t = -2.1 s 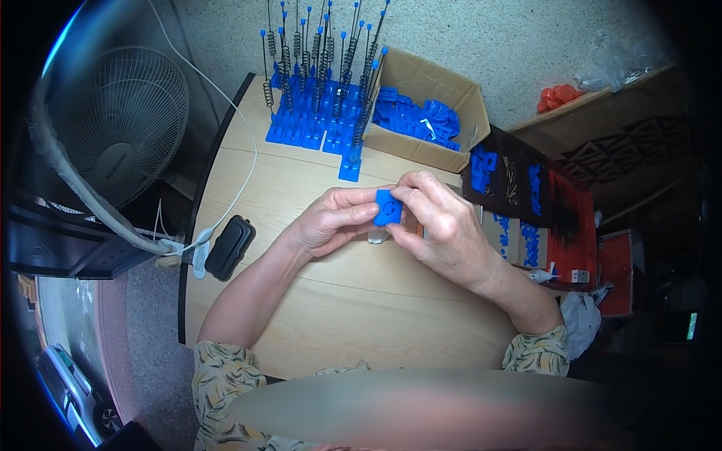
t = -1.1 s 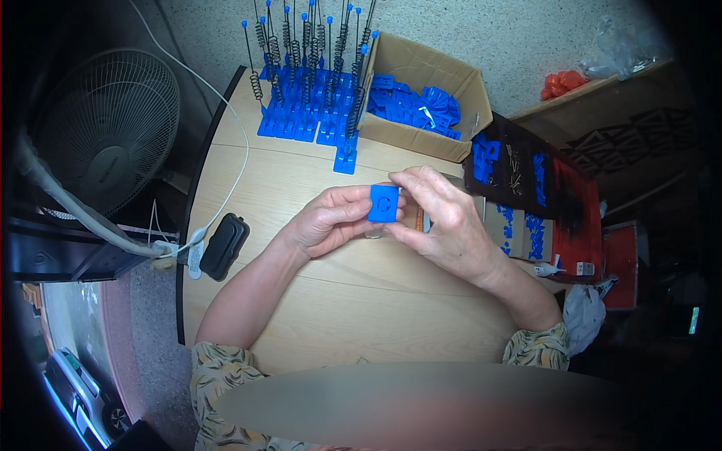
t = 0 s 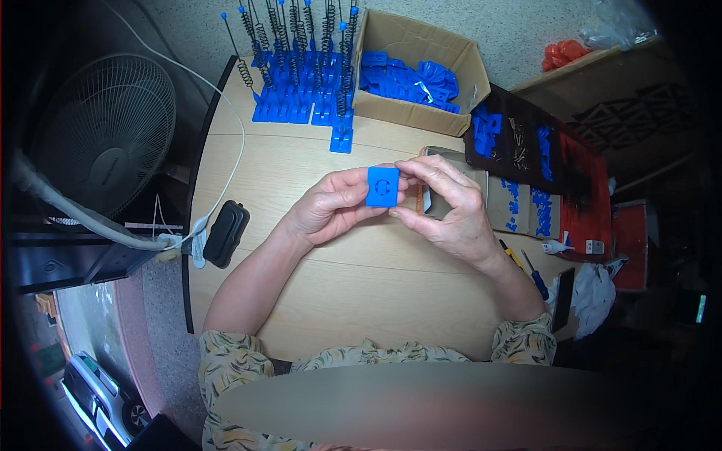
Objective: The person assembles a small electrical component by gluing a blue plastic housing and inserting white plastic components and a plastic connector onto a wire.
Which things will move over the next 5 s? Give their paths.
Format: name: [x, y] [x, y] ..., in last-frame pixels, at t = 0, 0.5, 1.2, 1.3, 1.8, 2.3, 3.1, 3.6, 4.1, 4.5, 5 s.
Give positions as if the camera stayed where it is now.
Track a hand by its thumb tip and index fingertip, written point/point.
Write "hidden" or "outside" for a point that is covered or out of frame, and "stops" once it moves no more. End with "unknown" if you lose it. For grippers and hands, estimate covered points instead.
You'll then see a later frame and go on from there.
left hand: [364, 185]/[394, 171] [365, 184]/[396, 170] [366, 189]/[395, 172] [365, 189]/[395, 172] [358, 185]/[390, 172] [375, 192]/[402, 180] [382, 188]/[407, 179] [362, 176]/[387, 161] [367, 176]/[390, 164] [378, 186]/[392, 169] [381, 182]/[394, 167]
right hand: [399, 212]/[402, 166] [402, 207]/[401, 166] [400, 213]/[400, 163] [400, 215]/[402, 161] [396, 214]/[402, 165] [396, 217]/[394, 176] [400, 215]/[395, 173] [417, 184]/[412, 171] [408, 182]/[397, 182] [404, 185]/[399, 184] [405, 183]/[403, 180]

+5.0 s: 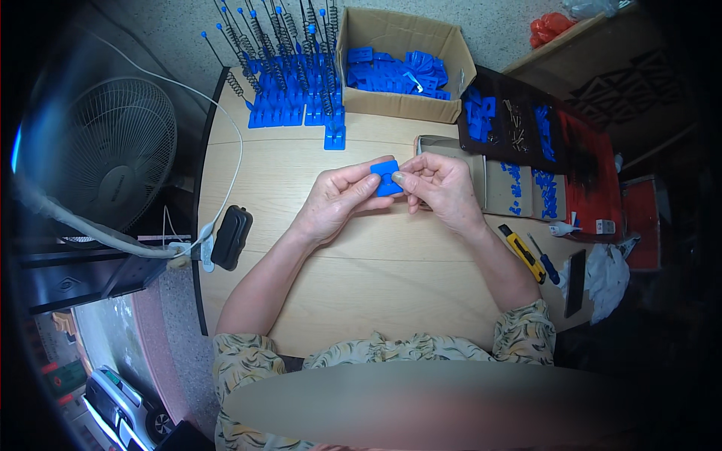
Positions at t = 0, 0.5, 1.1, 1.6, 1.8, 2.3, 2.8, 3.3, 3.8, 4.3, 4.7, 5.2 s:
blue square plastic housing: [387, 178] [361, 119] [362, 116] [368, 120] [371, 126] [373, 129] [373, 132] [372, 134] [372, 131] [381, 137] [384, 138] [377, 139]
left hand: [374, 177]/[387, 162] [346, 121]/[362, 100] [346, 113]/[362, 93] [354, 119]/[374, 103] [359, 122]/[382, 111] [362, 125]/[382, 111] [365, 128]/[384, 113] [364, 130]/[385, 118] [362, 128]/[381, 120] [378, 152]/[392, 122] [354, 122]/[386, 127] [364, 124]/[385, 134]
right hand: [398, 176]/[397, 173] [377, 118]/[378, 115] [388, 100]/[380, 108] [386, 104]/[383, 108] [393, 100]/[387, 106] [392, 107]/[385, 110] [391, 110]/[387, 113] [388, 113]/[385, 115] [393, 112]/[384, 115] [392, 123]/[390, 118] [392, 124]/[392, 120] [387, 123]/[385, 120]

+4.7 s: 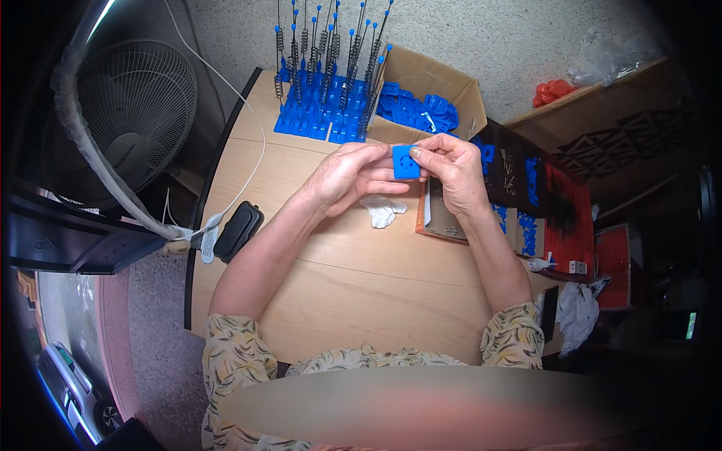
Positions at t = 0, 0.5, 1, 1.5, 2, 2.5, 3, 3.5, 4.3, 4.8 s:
blue square plastic housing: [406, 162] [399, 163] [390, 157] [399, 159] [403, 160] [396, 153] [404, 161] [398, 171] [419, 207] [415, 279]
left hand: [386, 143]/[409, 154] [392, 147]/[405, 159] [381, 145]/[393, 145] [396, 166]/[399, 143] [394, 159]/[401, 142] [367, 127]/[395, 137] [378, 134]/[402, 145] [392, 154]/[398, 161] [401, 194]/[408, 215] [407, 284]/[391, 294]
right hand: [415, 152]/[415, 149] [410, 150]/[407, 147] [403, 164]/[403, 160] [409, 169]/[409, 164] [417, 159]/[414, 148] [422, 151]/[413, 143] [416, 158]/[414, 149] [408, 164]/[407, 161] [424, 218]/[426, 226] [419, 281]/[422, 288]

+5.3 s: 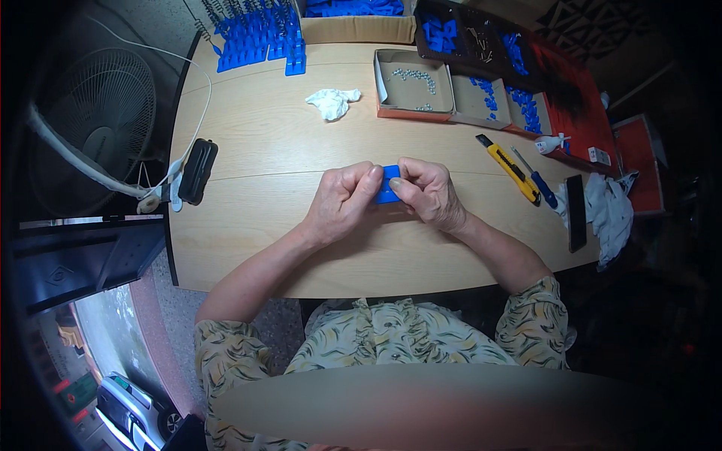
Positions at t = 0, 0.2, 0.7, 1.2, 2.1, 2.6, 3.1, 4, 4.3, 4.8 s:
blue square plastic housing: [388, 185] [388, 190] [387, 177] [384, 167] [397, 177] [388, 175] [389, 160] [289, 11] outside outside
left hand: [377, 170]/[369, 198] [376, 171]/[372, 203] [375, 164]/[386, 187] [377, 172]/[378, 182] [397, 193]/[383, 186] [389, 198]/[393, 151] [385, 184]/[388, 145] [288, 20]/[285, 4] outside outside
right hand: [391, 179]/[405, 194] [392, 172]/[401, 196] [395, 161]/[391, 186] [389, 172]/[396, 182] [414, 155]/[394, 184] [404, 158]/[375, 168] [390, 167]/[388, 170] [386, 166]/[381, 165] stops

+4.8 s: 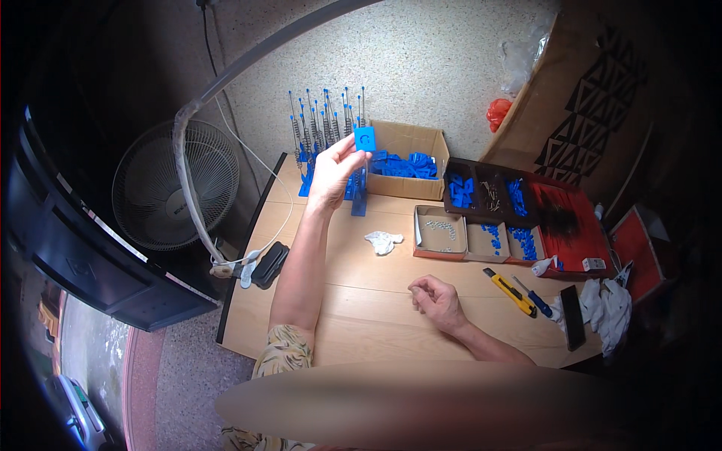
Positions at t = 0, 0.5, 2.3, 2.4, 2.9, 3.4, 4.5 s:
blue square plastic housing: [364, 140] [374, 144] [382, 146] [383, 147] [384, 152] [421, 264] [428, 282]
left hand: [363, 153]/[355, 134] [373, 156]/[364, 137] [341, 132]/[374, 143] [342, 132]/[374, 144] [374, 151]/[380, 150] [415, 261]/[419, 260] [421, 290]/[426, 276]

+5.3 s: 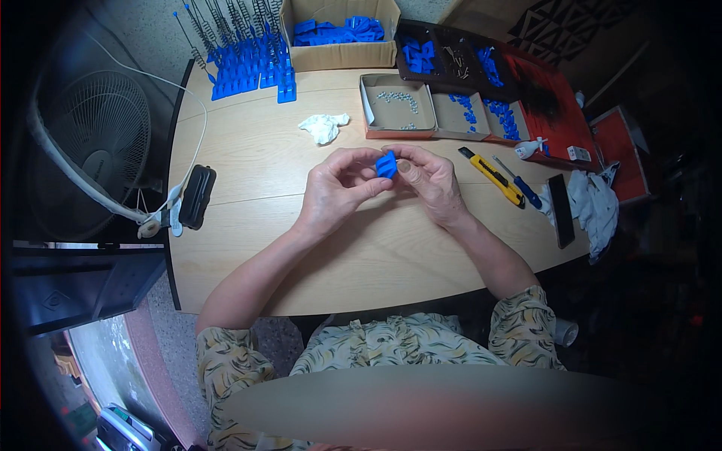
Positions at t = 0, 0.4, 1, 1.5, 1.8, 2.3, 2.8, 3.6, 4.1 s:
blue square plastic housing: [386, 166] [381, 171] [388, 175] [382, 202] [377, 203] [381, 211] stops
left hand: [387, 184]/[381, 159] [385, 187]/[375, 161] [384, 191]/[382, 165] [379, 214]/[369, 187] [380, 217]/[373, 192] [379, 207]/[374, 194] [371, 203]/[372, 196] [365, 192]/[367, 191] [360, 191]/[362, 190]
right hand: [402, 164]/[388, 150] [399, 168]/[386, 156] [400, 167]/[392, 161] [382, 182]/[378, 174] [383, 183]/[379, 176] [503, 50]/[500, 44] [478, 56]/[479, 50] [476, 153]/[475, 148] [510, 78]/[516, 81]

